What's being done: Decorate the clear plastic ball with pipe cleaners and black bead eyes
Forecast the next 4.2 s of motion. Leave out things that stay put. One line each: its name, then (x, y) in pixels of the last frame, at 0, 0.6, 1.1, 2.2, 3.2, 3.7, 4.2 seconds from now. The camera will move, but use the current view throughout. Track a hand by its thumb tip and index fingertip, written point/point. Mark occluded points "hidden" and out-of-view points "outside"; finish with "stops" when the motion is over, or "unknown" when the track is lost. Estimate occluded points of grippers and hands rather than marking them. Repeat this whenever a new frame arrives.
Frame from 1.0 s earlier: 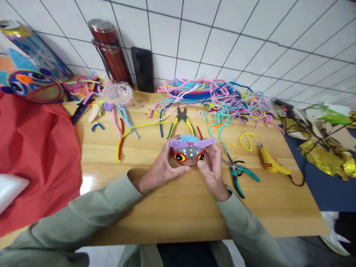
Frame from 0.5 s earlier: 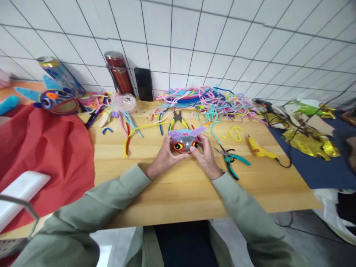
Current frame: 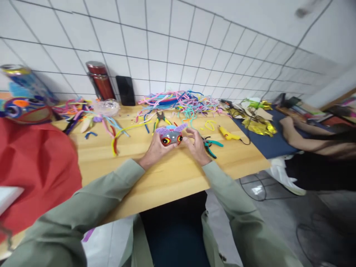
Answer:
yellow hot glue gun: (227, 134) (228, 135) hidden (192, 140) stops
right hand: (184, 138)/(187, 130) (236, 142)/(232, 135) unknown

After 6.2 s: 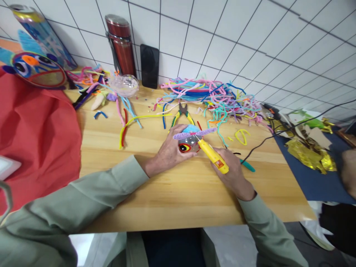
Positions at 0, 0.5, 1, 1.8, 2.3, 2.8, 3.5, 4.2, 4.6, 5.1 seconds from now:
yellow hot glue gun: (212, 156) (212, 156) (212, 157) (212, 157) (211, 157) (215, 158) (219, 150) (217, 149) (216, 148) (224, 145)

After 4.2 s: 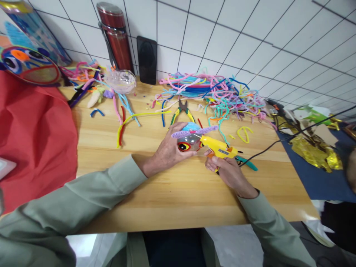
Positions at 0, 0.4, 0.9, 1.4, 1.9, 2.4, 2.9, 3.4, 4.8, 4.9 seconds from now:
yellow hot glue gun: (218, 148) (217, 147) (225, 144) (218, 145) (217, 145) (217, 145) (221, 146) (220, 144) (240, 153) (248, 155)
right hand: (211, 156)/(205, 155) (210, 156)/(205, 156) (218, 155)/(210, 156) (214, 154)/(209, 158) (211, 154)/(207, 158) (212, 154)/(207, 157) (215, 154)/(210, 157) (215, 153)/(209, 156) (234, 161)/(223, 157) (238, 163)/(228, 156)

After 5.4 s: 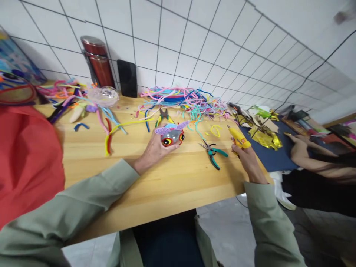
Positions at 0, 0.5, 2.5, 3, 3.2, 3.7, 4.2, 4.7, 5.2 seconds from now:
yellow hot glue gun: (239, 136) (225, 132) (240, 131) (231, 132) (231, 136) stops
right hand: (230, 146)/(230, 140) (219, 139)/(219, 136) (235, 130)/(235, 137) (230, 133)/(233, 140) (235, 132)/(236, 137) (240, 127)/(240, 136) (207, 133)/(210, 139) (200, 141)/(206, 144) (181, 147)/(183, 136)

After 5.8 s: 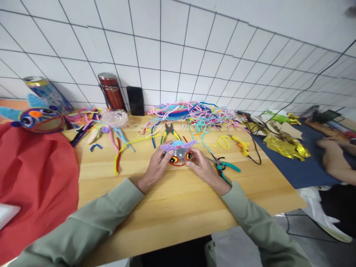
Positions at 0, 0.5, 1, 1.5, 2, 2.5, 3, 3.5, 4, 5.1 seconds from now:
clear plastic ball decorated with eyes and pipe cleaners: (180, 154) (177, 153) (177, 153) (177, 153) (178, 151) (178, 150) (178, 150) (178, 150) (179, 150) (178, 143)
dark blue pipe cleaner: hidden hidden hidden hidden (205, 106) (215, 100) (214, 103) (212, 106) (223, 102) (195, 161)
left hand: (173, 150)/(175, 146) (181, 161)/(172, 144) (181, 161)/(171, 145) (179, 164)/(169, 144) (177, 163)/(167, 146) (175, 160)/(168, 145) (175, 160)/(168, 145) (175, 160)/(168, 146) (175, 160)/(168, 146) (183, 169)/(181, 152)
right hand: (186, 162)/(186, 150) (186, 161)/(187, 150) (219, 132)/(215, 129) (212, 103)/(208, 103) (208, 111)/(206, 110) (219, 93)/(217, 98) (227, 99)/(223, 98) (217, 109)/(215, 110) (233, 98)/(232, 95) (202, 155)/(203, 153)

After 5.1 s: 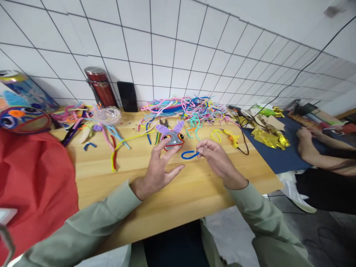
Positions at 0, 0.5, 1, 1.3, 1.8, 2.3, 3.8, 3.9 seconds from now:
clear plastic ball decorated with eyes and pipe cleaners: (173, 139) (167, 134) stops
dark blue pipe cleaner: (190, 155) (182, 163) (188, 160) (192, 161) (197, 160) (189, 165) stops
left hand: (179, 163)/(177, 148) (182, 163)/(183, 165) (186, 163)/(179, 169) (186, 166)/(181, 170) (187, 168)/(177, 175) (185, 166)/(177, 176) (180, 170)/(180, 172) (178, 169)/(178, 171)
right hand: (196, 149)/(197, 148) (188, 164)/(186, 164) (195, 156)/(193, 159) (202, 156)/(201, 159) (210, 153)/(210, 156) (186, 167)/(183, 167) (187, 166)/(186, 169) (187, 165)/(186, 170)

